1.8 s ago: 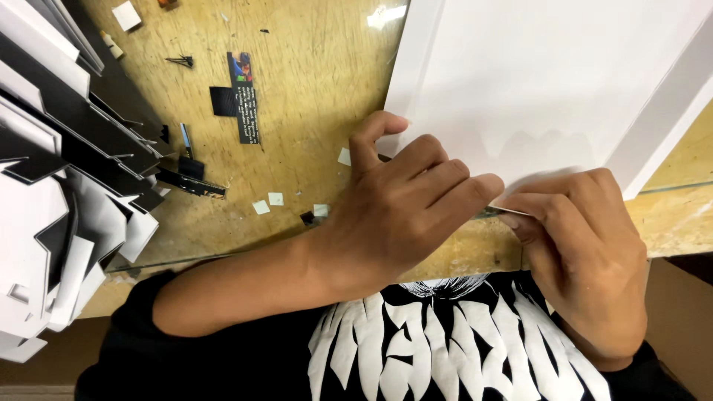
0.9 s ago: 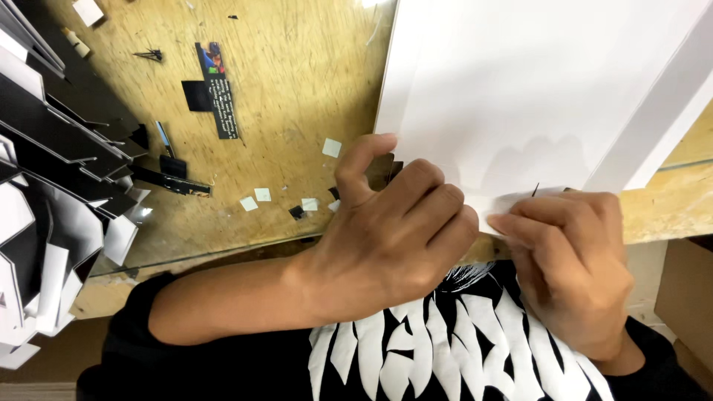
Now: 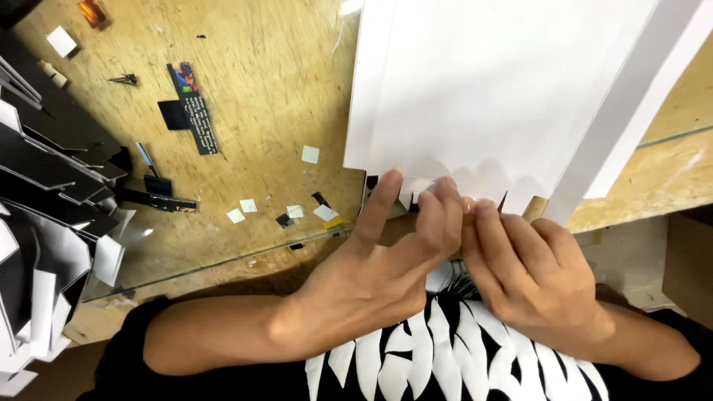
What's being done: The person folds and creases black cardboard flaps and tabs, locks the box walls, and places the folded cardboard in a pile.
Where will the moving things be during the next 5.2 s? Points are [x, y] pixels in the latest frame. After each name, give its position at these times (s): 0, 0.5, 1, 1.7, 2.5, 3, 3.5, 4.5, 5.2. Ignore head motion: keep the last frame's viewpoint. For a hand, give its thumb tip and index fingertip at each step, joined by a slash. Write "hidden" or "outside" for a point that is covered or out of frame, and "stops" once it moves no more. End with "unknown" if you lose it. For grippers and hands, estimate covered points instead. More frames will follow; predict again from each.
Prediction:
white and black die-cut cardboard box blank: [501, 72] [510, 78] [602, 70] [477, 81] [584, 57] [575, 28] [489, 25] [487, 31] [505, 9]
left hand: [432, 242]/[444, 192] [454, 262]/[437, 263] [305, 369]/[299, 364] [338, 91]/[343, 129] [445, 241]/[505, 196] [464, 234]/[469, 203] [444, 171]/[482, 141] [437, 177]/[422, 199] [446, 117]/[440, 92]
right hand: [479, 225]/[469, 215] outside [554, 200]/[584, 210] [615, 179]/[694, 159] [579, 174]/[587, 186] [497, 250]/[489, 194] [495, 175]/[535, 129] [499, 180]/[491, 181] [492, 129]/[517, 96]

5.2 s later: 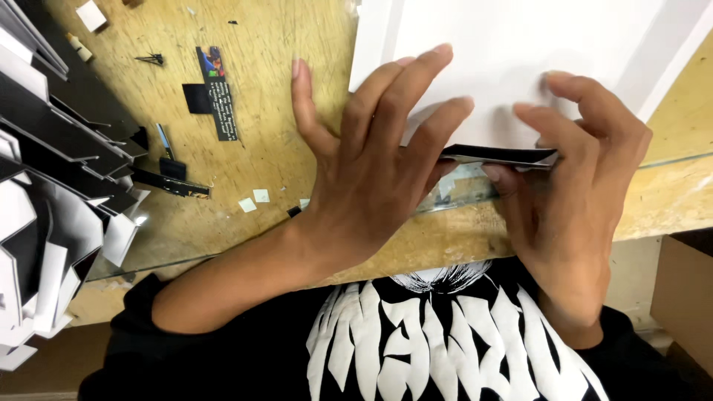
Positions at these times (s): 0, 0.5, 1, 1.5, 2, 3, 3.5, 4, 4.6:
white and black die-cut cardboard box blank: [524, 33] [499, 45] [515, 69] [510, 60] [520, 56] [589, 24] hidden hidden hidden
left hand: [460, 131]/[456, 107] [460, 160]/[444, 105] [461, 198]/[462, 214] [442, 159]/[462, 182] [448, 149]/[470, 155] [415, 146]/outside [133, 271]/[65, 236] outside [433, 232]/[452, 220]
right hand: [502, 145]/[530, 116] [520, 149]/[570, 85] [498, 197]/[492, 200] [495, 191]/[500, 184] [505, 183]/[498, 150] [586, 191]/[630, 133] [646, 295]/outside [697, 140]/outside unknown

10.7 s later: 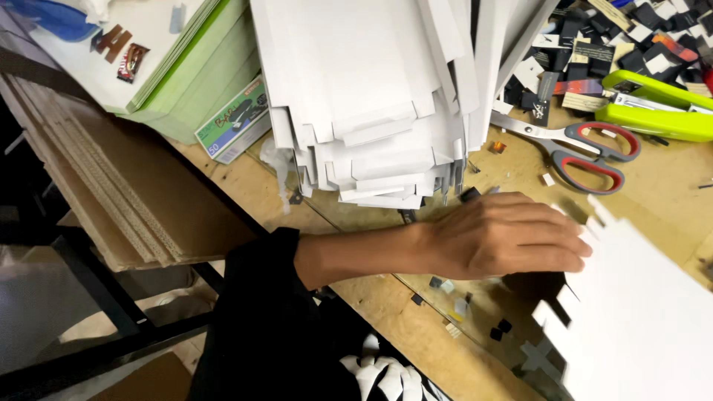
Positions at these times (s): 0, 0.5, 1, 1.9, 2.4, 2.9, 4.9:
white and black die-cut cardboard box blank: [652, 329] [638, 319] [684, 362] [685, 354] [687, 335] outside [704, 368]
left hand: [562, 252]/[583, 262] [558, 247]/[569, 255] [563, 255]/[570, 263] [586, 353]/[581, 360] [636, 354]/[710, 317] [577, 287]/[631, 257] [564, 265]/[595, 269]

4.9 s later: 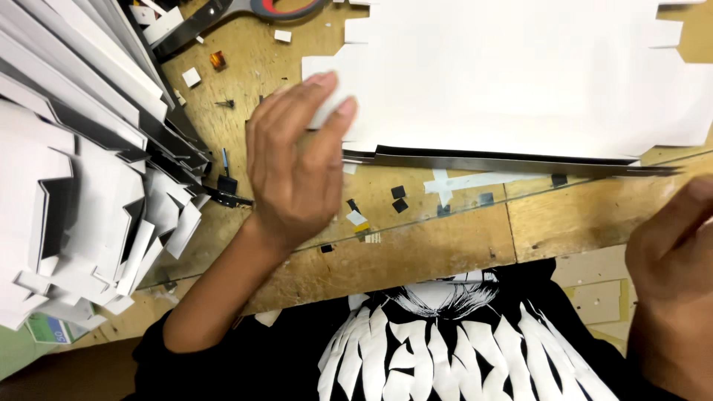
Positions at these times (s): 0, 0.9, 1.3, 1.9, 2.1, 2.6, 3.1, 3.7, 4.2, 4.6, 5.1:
white and black die-cut cardboard box blank: [507, 78] [502, 94] [509, 97] [487, 99] [483, 100] [491, 115] [487, 95] [468, 116] [472, 130] [482, 135] [500, 121]
left hand: [333, 123]/[342, 103] [465, 171]/[477, 158] [446, 152]/[469, 151] [462, 169]/[454, 162] [464, 152]/[480, 113] [352, 150]/[400, 113] [460, 167]/[438, 162] [433, 160]/[414, 176] [441, 207]/[418, 191] [434, 219]/[451, 198] [391, 221]/[408, 200]
right hand: outside [508, 192]/[506, 183] [500, 156]/[523, 175] [482, 180]/[517, 179] [500, 150]/[511, 158] [652, 151]/[641, 104] [500, 159]/[499, 146] [528, 159]/[524, 162] [515, 206]/[507, 205] [465, 207]/[460, 197] [557, 228]/[571, 198]

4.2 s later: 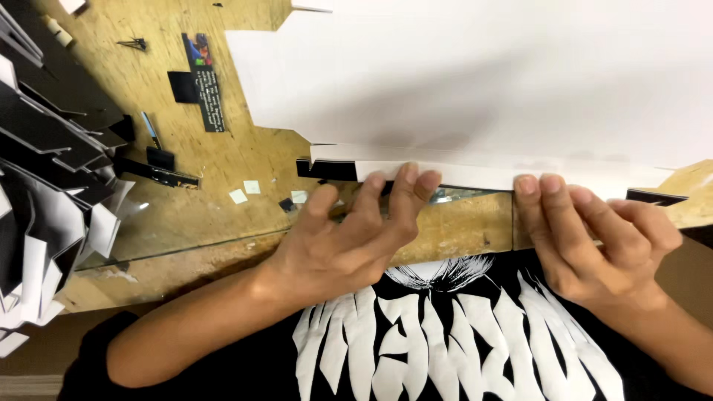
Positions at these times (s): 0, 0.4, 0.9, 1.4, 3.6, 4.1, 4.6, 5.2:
white and black die-cut cardboard box blank: [490, 78] [503, 87] [536, 72] [681, 28] [550, 0] [554, 52] [524, 57] [520, 53]
left hand: [438, 183]/[410, 168] [428, 199]/[453, 178] [374, 205]/[397, 181] [361, 310]/[380, 283] [420, 16]/outside [472, 131]/[488, 139] [460, 144]/[460, 166] [490, 44]/[564, 10]
right hand: [529, 180]/[519, 182] [467, 179]/[463, 170] [579, 216]/[604, 179] outside unknown

